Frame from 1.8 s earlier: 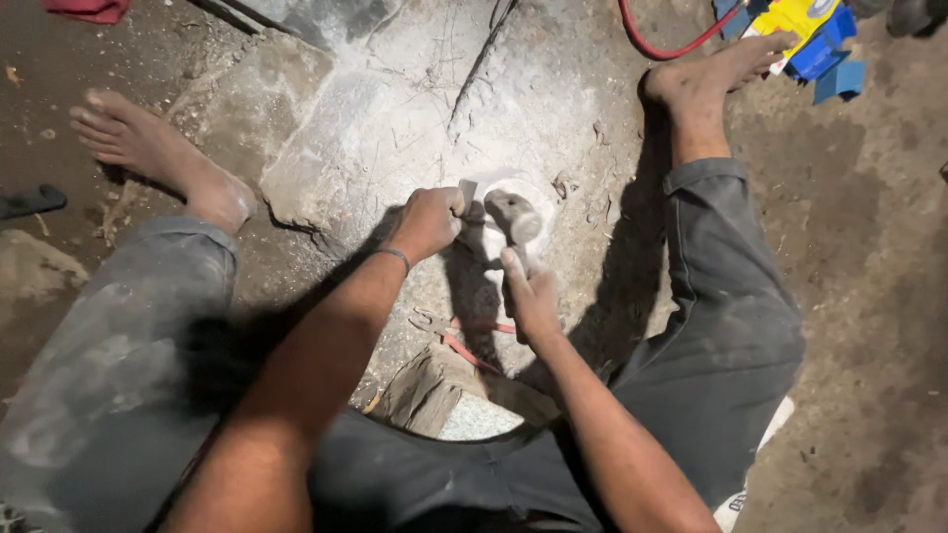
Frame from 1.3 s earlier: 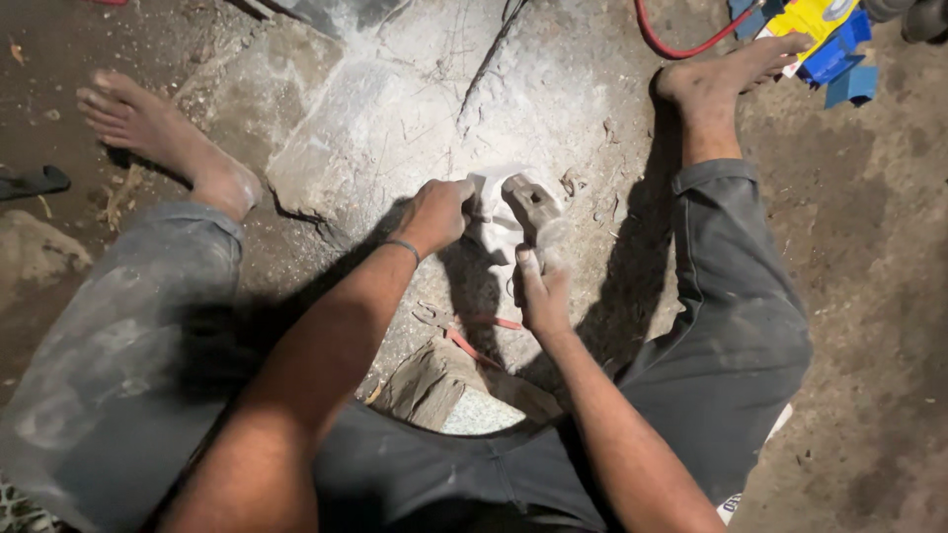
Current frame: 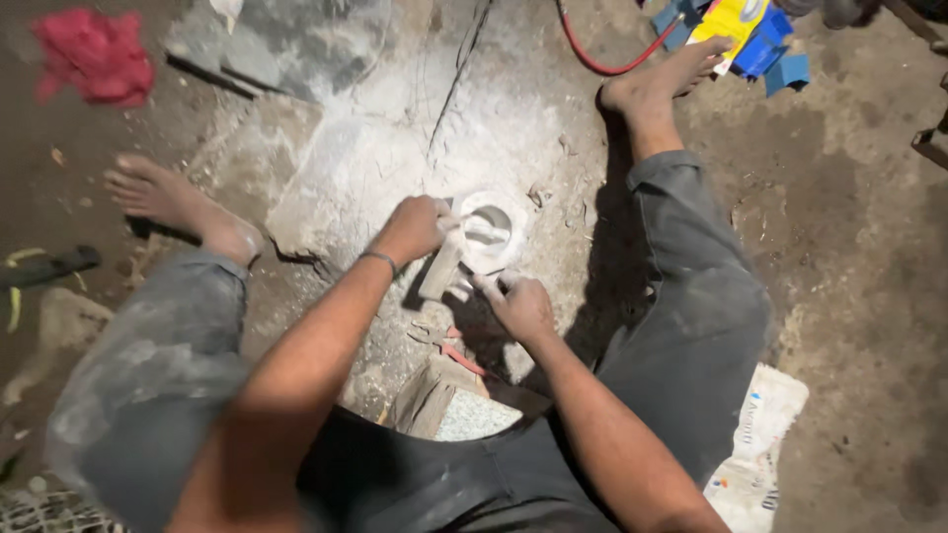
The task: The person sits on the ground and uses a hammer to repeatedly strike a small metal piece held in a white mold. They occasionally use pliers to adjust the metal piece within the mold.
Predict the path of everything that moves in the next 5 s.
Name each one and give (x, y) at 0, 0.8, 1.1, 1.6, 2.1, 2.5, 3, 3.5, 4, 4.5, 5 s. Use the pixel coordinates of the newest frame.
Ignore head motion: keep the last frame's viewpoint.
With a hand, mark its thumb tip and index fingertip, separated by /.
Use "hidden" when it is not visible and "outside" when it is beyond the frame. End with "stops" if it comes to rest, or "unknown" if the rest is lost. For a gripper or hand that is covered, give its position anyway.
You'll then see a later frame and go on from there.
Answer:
flat steel chisel: (446, 209) (418, 218) stops
left hand: (458, 224)/(448, 222) (404, 195)/(388, 180) (426, 190)/(410, 166) (421, 190)/(407, 173) (416, 185)/(400, 175) (416, 189)/(402, 177) (413, 190)/(403, 178) (414, 193)/(409, 182) (420, 199)/(409, 188) (421, 207)/(415, 198) (494, 227)/(499, 210)
right hand: (479, 275)/(496, 284) (500, 231)/(503, 226) (482, 239)/(493, 238) (486, 230)/(491, 213) (487, 234)/(491, 228) (480, 244)/(490, 241) (482, 245)/(492, 242) (480, 241)/(487, 237) (480, 247)/(485, 239) (493, 239)/(500, 230) (514, 233)/(520, 226)

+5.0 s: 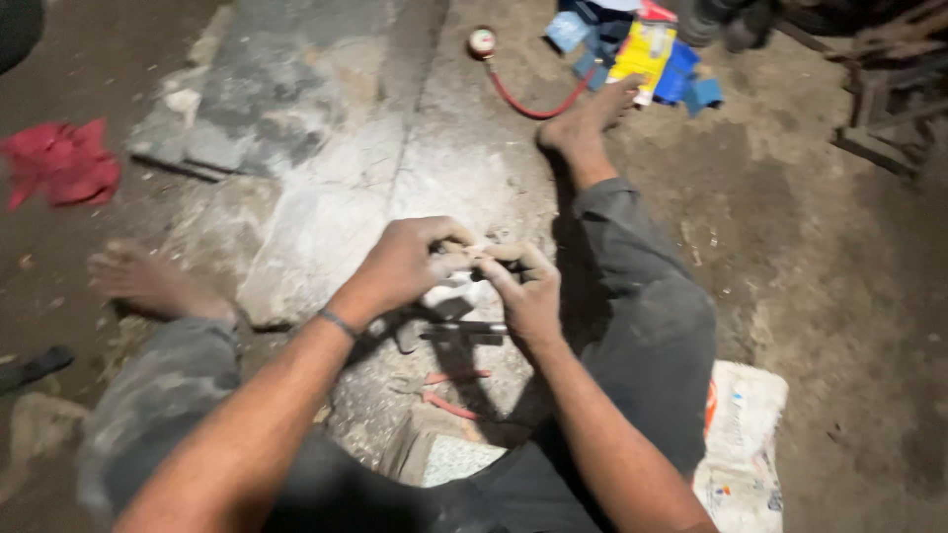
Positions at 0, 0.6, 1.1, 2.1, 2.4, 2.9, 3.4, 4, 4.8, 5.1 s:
red-handled pliers: (431, 389) (431, 389) (431, 389) (428, 377) (421, 380) (407, 385) (416, 258) (398, 250) (410, 234) (410, 230)
small metal piece: (474, 255) hidden hidden hidden hidden (310, 165) (316, 168) (344, 181) (347, 195) (342, 197)
left hand: (463, 263)/(466, 248) (440, 244)/(441, 237) (448, 199)/(447, 192) (347, 154)/(349, 157) (354, 194)/(363, 206) (314, 150)/(323, 151) (295, 155)/(313, 151) (326, 174)/(337, 164) (336, 182)/(343, 174) (338, 181)/(339, 171)
right hand: (484, 268)/(488, 261) (459, 285)/(460, 281) (486, 241)/(489, 237) (450, 329)/(459, 309) (555, 64)/(593, 80) (539, 106)/(581, 100) (399, 306)/(411, 315) (391, 296)/(403, 292) (424, 287)/(426, 249) (426, 281)/(429, 247)

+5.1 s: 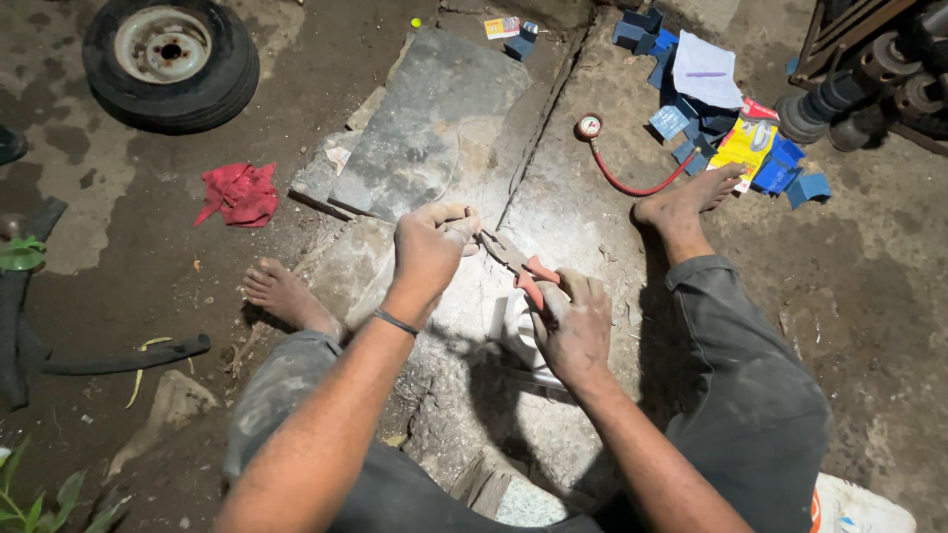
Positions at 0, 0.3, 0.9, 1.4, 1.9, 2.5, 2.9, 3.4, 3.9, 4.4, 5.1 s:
red-handled pliers: (523, 269) (515, 274) (490, 341) (503, 412) (495, 402) (513, 420) stops
small metal piece: (477, 232) (475, 223) hidden hidden hidden (523, 252) hidden hidden hidden hidden hidden
left hand: (477, 220)/(477, 212) (476, 220)/(477, 212) (394, 179)/(407, 180) (421, 199)/(425, 193) (432, 191)/(444, 180) (498, 262)/(532, 217) (471, 242)/(466, 227) (481, 257)/(472, 243) (415, 234)/(416, 213) (466, 282)/(461, 257) (490, 269)/(485, 242)
right hand: (532, 315)/(539, 284) (519, 319)/(519, 282) (489, 381)/(492, 384) (507, 413)/(522, 416) (509, 419)/(524, 409) (518, 264)/(517, 262) (540, 321)/(550, 320) (535, 331)/(543, 323) (864, 306)/(860, 298) (784, 487)/(807, 496) (588, 299)/(583, 277)

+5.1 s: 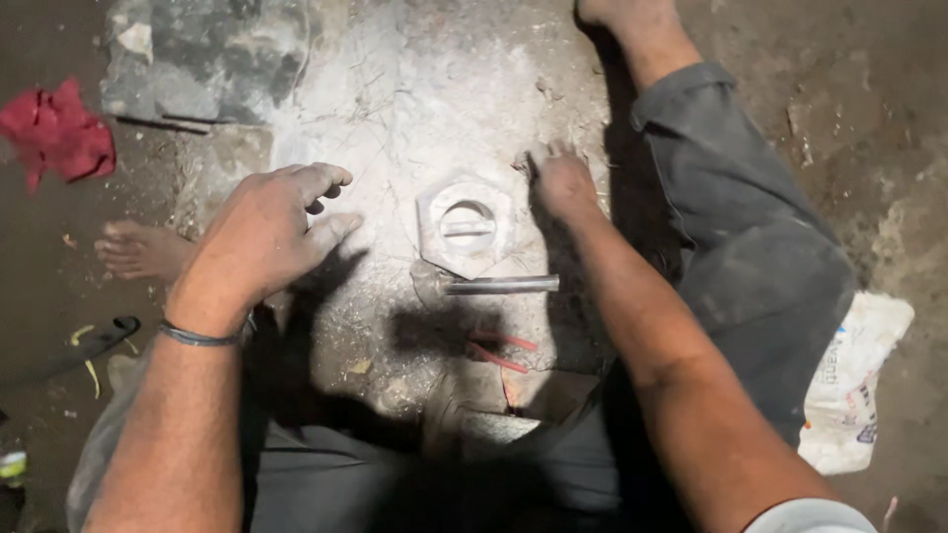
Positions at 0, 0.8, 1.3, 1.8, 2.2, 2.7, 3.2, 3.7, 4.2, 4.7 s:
metal-handled hammer: (464, 286) (464, 286) (464, 286) (464, 286) (464, 286) (448, 299) (578, 172) (557, 199) (527, 217) (529, 200)
curved metal ring scrap: hidden (534, 179) (535, 113) stops
small brass-coloured metal piece: hidden hidden (556, 159) (469, 177) (425, 202) (423, 187) (492, 203) (482, 210) (482, 213) (485, 199)
left hand: (356, 221)/(344, 177) (425, 242)/(414, 221) (393, 232)/(394, 203) (435, 225)/(426, 189) (418, 210)/(418, 201) (398, 198)/(411, 186) (482, 218)/(488, 213) (488, 216)/(482, 214) stops
right hand: (544, 169)/(535, 141) (550, 164)/(554, 168) (559, 165)/(557, 155) (480, 181)/(476, 181) (475, 260)/(494, 250) (478, 319)/(493, 308) (538, 211)/(561, 235) (525, 236)/(536, 241) (519, 232)/(534, 233) (524, 232)/(541, 242)

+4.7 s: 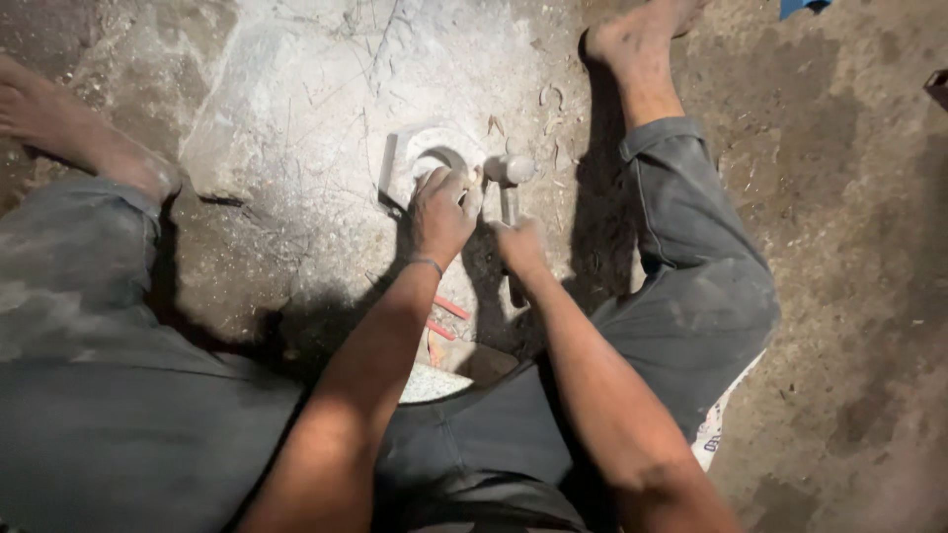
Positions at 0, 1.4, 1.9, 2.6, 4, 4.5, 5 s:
metal-handled hammer: (510, 188) (510, 197) (542, 168) (476, 175) (474, 179) (469, 178) (476, 183)
small brass-coloured metal piece: (476, 175) (457, 180) (482, 163) hidden hidden hidden hidden
left hand: (472, 189)/(465, 188) (460, 183)/(461, 164) (475, 176)/(469, 173) (448, 186)/(437, 188) stops
right hand: (493, 218)/(505, 233) (497, 224)/(511, 241) (505, 201)/(515, 226) (473, 217)/(480, 224) (475, 224)/(483, 228) (472, 223)/(484, 222) (474, 221)/(490, 226)

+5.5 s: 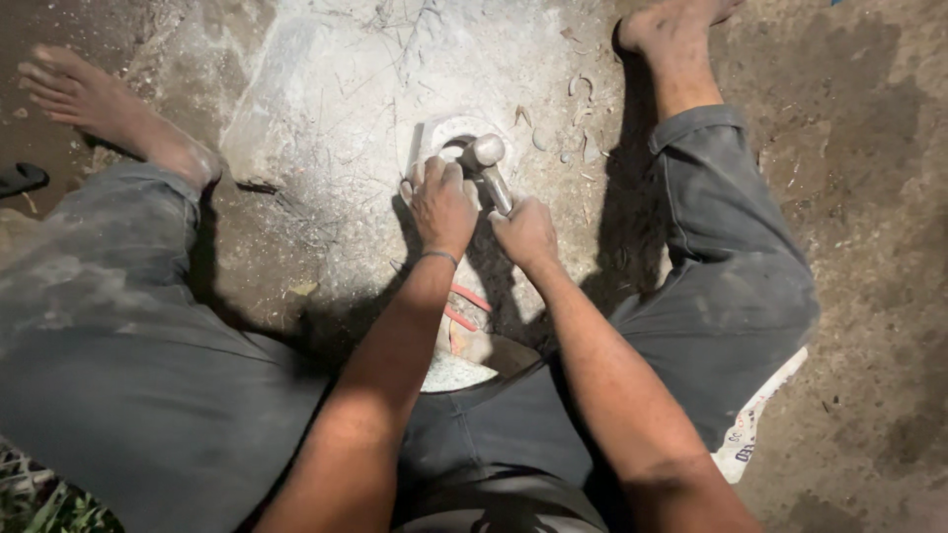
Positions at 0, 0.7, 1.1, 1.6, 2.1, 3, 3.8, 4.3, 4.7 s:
metal-handled hammer: (489, 169) (500, 162) (499, 159) (502, 156) (520, 134) (538, 206) (531, 185) (540, 198) (540, 195)
small brass-coloured metal piece: hidden hidden hidden hidden hidden hidden (468, 153) (473, 164) (477, 172)
left hand: (469, 186)/(458, 177) (469, 181)/(456, 178) (466, 184)/(456, 176) (464, 179)/(456, 172) (455, 167)/(450, 164) (477, 174)/(473, 179) (478, 161)/(475, 157) (465, 165)/(465, 162) (469, 179)/(463, 170)
right hand: (492, 215)/(507, 216) (495, 209)/(508, 212) (493, 203)/(502, 200) (491, 197)/(503, 190) (507, 182)/(520, 175) (516, 216)/(516, 226) (508, 191)/(508, 200) (518, 212)/(518, 217) (515, 209)/(518, 216)

